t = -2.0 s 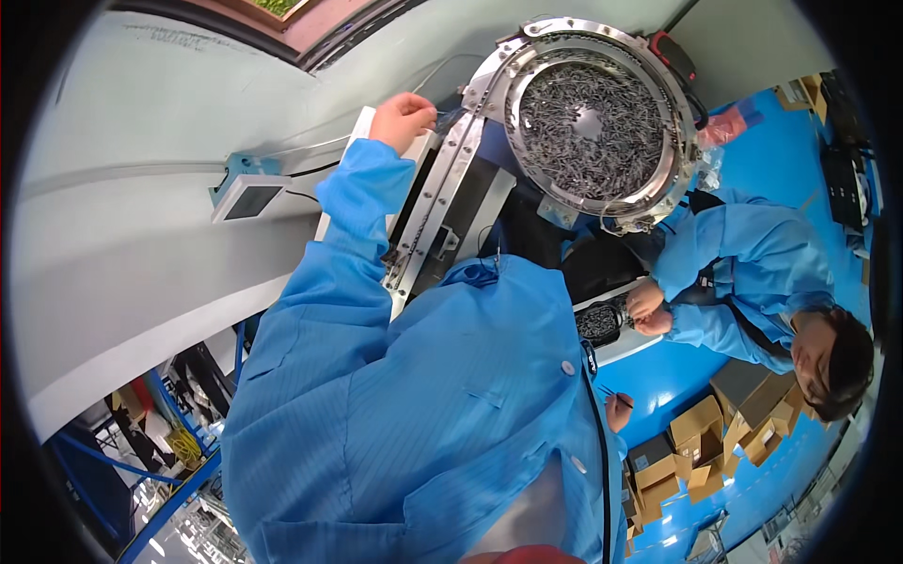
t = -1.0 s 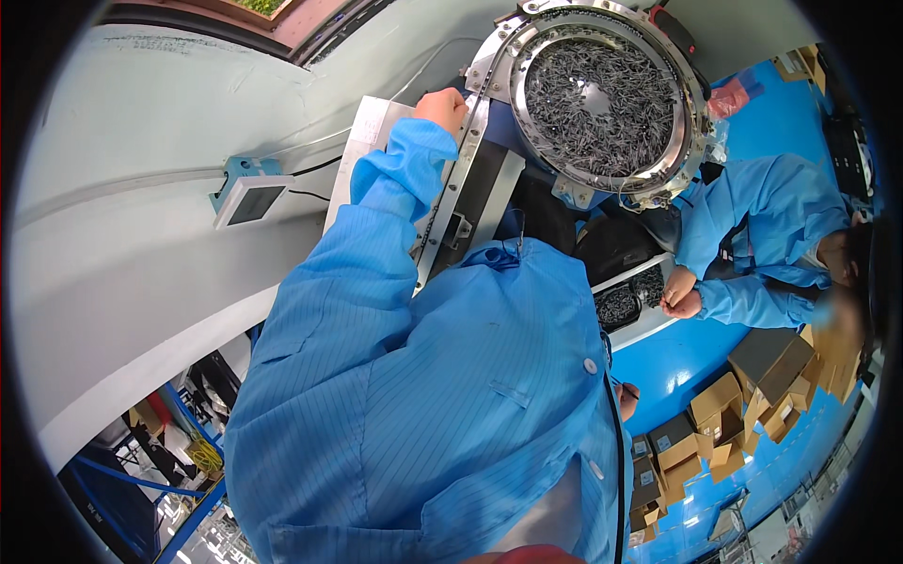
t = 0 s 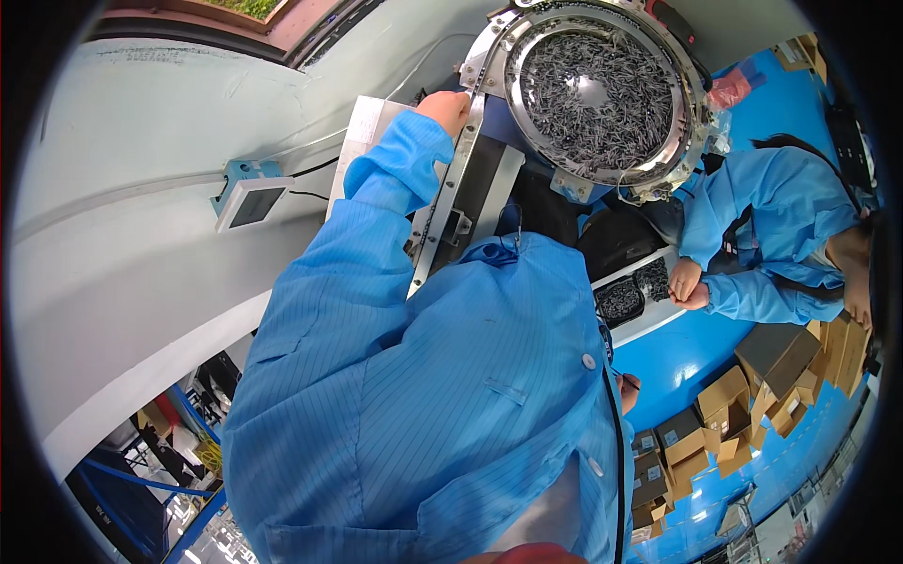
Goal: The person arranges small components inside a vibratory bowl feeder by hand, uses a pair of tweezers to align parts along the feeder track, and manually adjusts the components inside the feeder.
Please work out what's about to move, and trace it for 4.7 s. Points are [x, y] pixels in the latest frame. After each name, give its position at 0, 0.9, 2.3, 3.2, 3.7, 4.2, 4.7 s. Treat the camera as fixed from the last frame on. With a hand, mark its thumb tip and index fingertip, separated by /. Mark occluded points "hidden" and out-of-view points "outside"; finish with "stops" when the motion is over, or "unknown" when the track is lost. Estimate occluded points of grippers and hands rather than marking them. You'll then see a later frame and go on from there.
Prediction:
thin dark tweezers: [626, 379] [621, 385] [638, 374] [634, 363] [624, 367] stops
left hand: [460, 114]/[460, 112] [538, 14]/[538, 9] [589, 2]/[584, 2] [575, 7]/[573, 2] [598, 29]/[592, 28] [566, 11]/[562, 15] [580, 22]/[572, 19]

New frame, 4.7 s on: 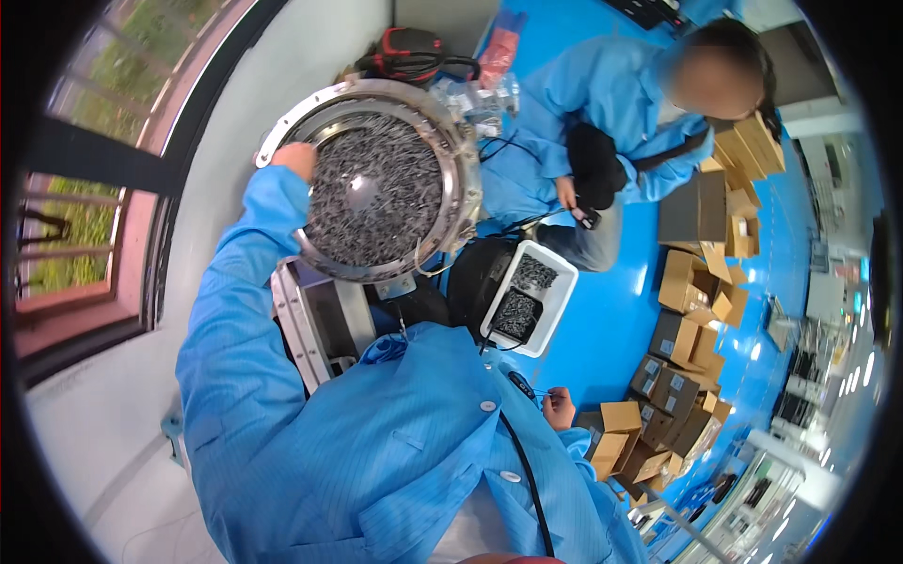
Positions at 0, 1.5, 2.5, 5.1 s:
left hand: [310, 156]/[305, 155] [322, 161]/[320, 160] [318, 158]/[315, 155] [334, 168]/[332, 166]

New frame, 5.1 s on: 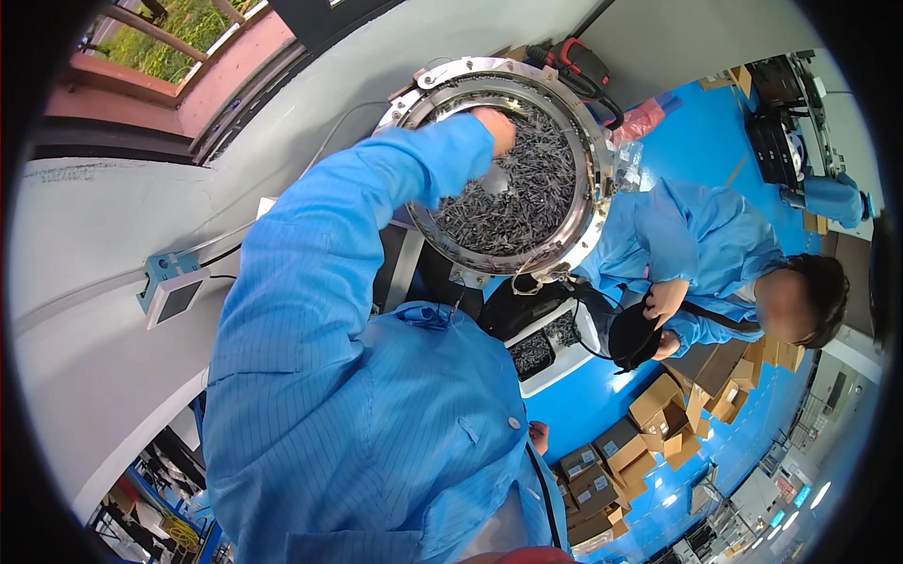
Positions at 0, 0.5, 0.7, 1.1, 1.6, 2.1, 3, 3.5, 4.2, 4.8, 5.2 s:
left hand: [500, 138]/[496, 134] [470, 93]/[464, 91] [465, 95]/[458, 93] [512, 166]/[508, 165] [468, 85]/[463, 85] [441, 111]/[466, 83] unknown

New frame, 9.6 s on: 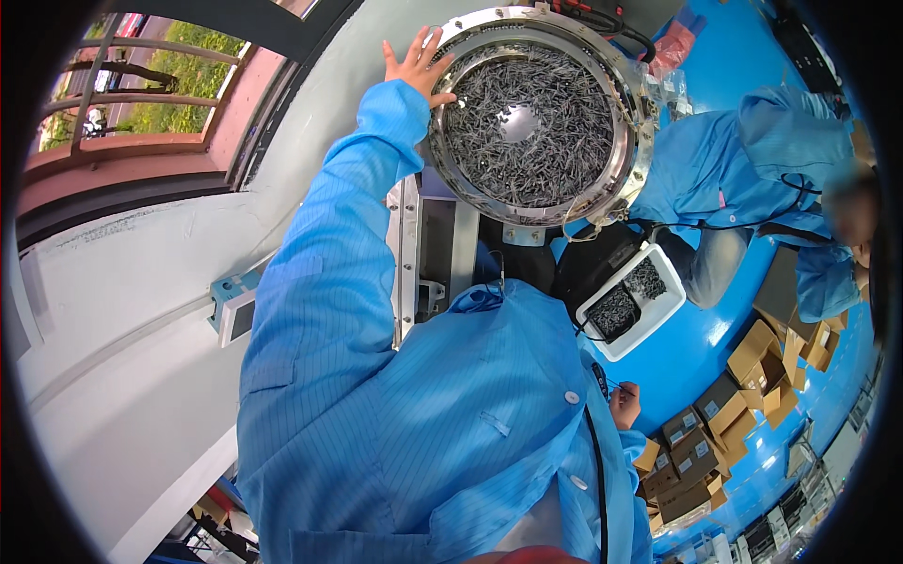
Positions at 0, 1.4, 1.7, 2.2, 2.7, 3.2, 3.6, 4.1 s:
thin dark tweezers: [618, 386] [615, 395] [614, 394] [642, 404] [651, 420] [672, 415] [671, 394] [651, 348]
right hand: [617, 391]/[622, 385] [614, 398]/[619, 392] [612, 398]/[616, 393] [643, 409]/[646, 404] [652, 421]/[653, 418] [674, 415]/[675, 414] [673, 396]/[673, 393] [657, 352]/[658, 347]

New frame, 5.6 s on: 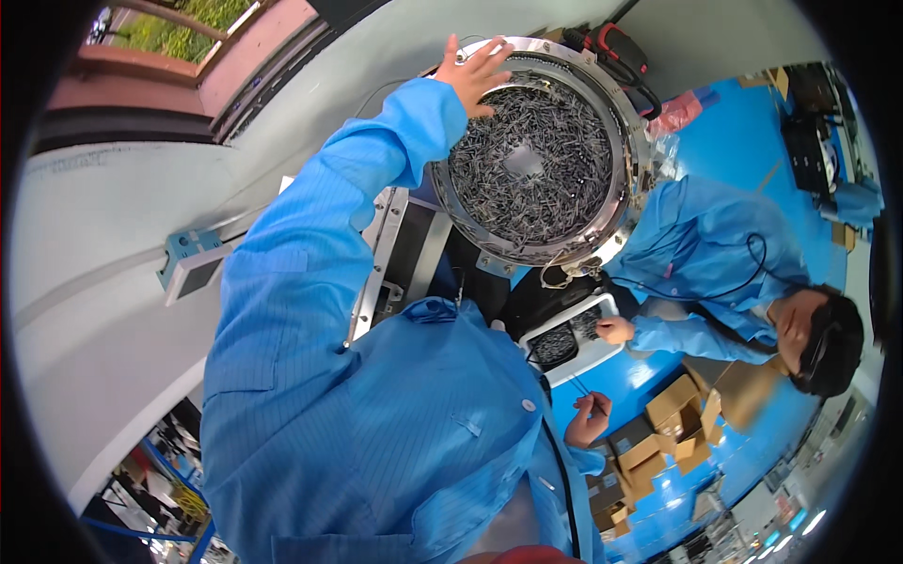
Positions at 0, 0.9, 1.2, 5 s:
thin dark tweezers: [587, 395] [586, 405] [582, 406] [569, 415]
right hand: [591, 399]/[592, 395] [589, 410]/[590, 407] [586, 410]/[587, 406] [571, 418]/[573, 414]

